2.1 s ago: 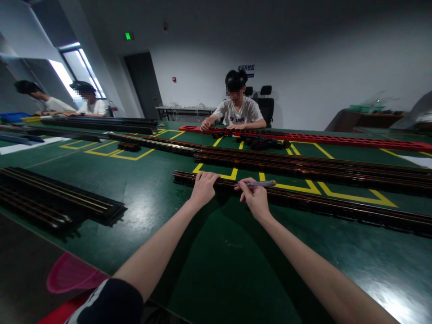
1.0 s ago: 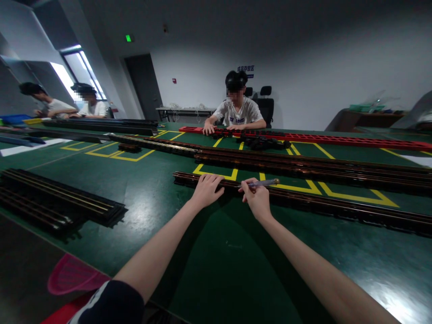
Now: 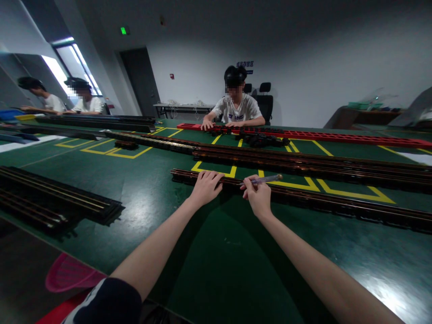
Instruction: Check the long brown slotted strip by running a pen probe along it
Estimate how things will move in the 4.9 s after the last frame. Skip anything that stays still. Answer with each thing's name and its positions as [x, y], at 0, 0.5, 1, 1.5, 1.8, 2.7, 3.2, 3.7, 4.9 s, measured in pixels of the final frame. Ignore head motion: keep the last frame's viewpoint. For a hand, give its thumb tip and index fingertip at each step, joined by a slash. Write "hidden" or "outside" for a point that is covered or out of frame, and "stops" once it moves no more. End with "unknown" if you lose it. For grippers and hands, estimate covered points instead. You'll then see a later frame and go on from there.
left hand: [221, 183]/[224, 176] [221, 183]/[225, 177] [221, 183]/[224, 177] [218, 182]/[224, 176] [215, 182]/[224, 175] [210, 181]/[219, 175] [222, 185]/[223, 175] stops

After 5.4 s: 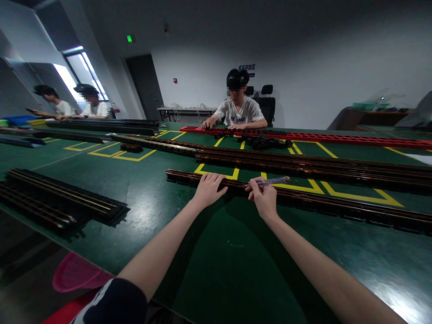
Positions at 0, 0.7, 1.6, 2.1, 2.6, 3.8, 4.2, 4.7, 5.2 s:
long brown slotted strip: [298, 198] [298, 199] [303, 198] [306, 198] [306, 199] [309, 197] stops
pen probe: [270, 182] [270, 182] [274, 182] [282, 186] [287, 186] stops
left hand: [226, 187]/[225, 179] [226, 187]/[225, 179] [230, 190]/[231, 180] [242, 190]/[233, 178] [243, 187]/[236, 179] [242, 187]/[240, 183] stops
right hand: [250, 177]/[248, 186] [249, 177]/[248, 185] [253, 180]/[253, 188] [259, 184]/[258, 189] [264, 183]/[263, 189] [267, 184]/[266, 189] stops

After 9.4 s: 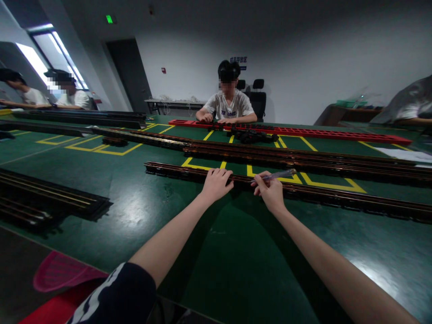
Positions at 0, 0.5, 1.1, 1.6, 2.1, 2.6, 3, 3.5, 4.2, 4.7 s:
left hand: [233, 180]/[232, 175] [233, 181]/[232, 175] [233, 180]/[232, 175] [231, 179]/[233, 173] [226, 178]/[233, 172] [220, 178]/[228, 172] [226, 178]/[232, 171] [235, 182]/[232, 173] stops

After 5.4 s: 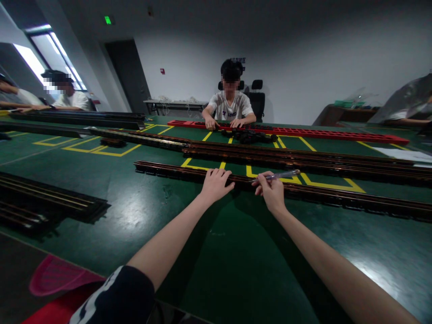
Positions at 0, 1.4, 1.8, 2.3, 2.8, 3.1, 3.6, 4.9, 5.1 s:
left hand: [234, 182]/[231, 174] [235, 182]/[231, 175] [234, 181]/[231, 174] [233, 180]/[231, 174] [231, 180]/[231, 173] [228, 179]/[232, 173] [223, 179]/[231, 173] stops

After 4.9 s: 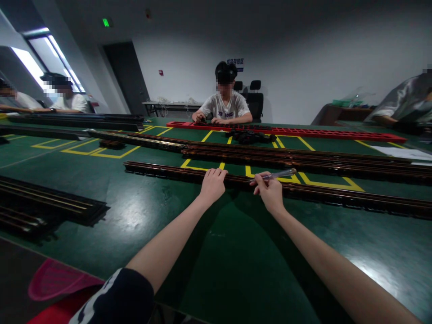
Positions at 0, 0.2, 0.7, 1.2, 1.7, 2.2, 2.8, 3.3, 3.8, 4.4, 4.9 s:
long brown slotted strip: [273, 187] [272, 187] [272, 188] [275, 187] [275, 186] [270, 185] [255, 182] stops
left hand: [220, 179]/[228, 174] [220, 179]/[228, 173] [221, 178]/[227, 173] [230, 183]/[235, 173] [234, 179]/[235, 178] [231, 178]/[234, 176] [225, 178]/[233, 173] [236, 180]/[240, 172] [240, 181]/[239, 174] stops

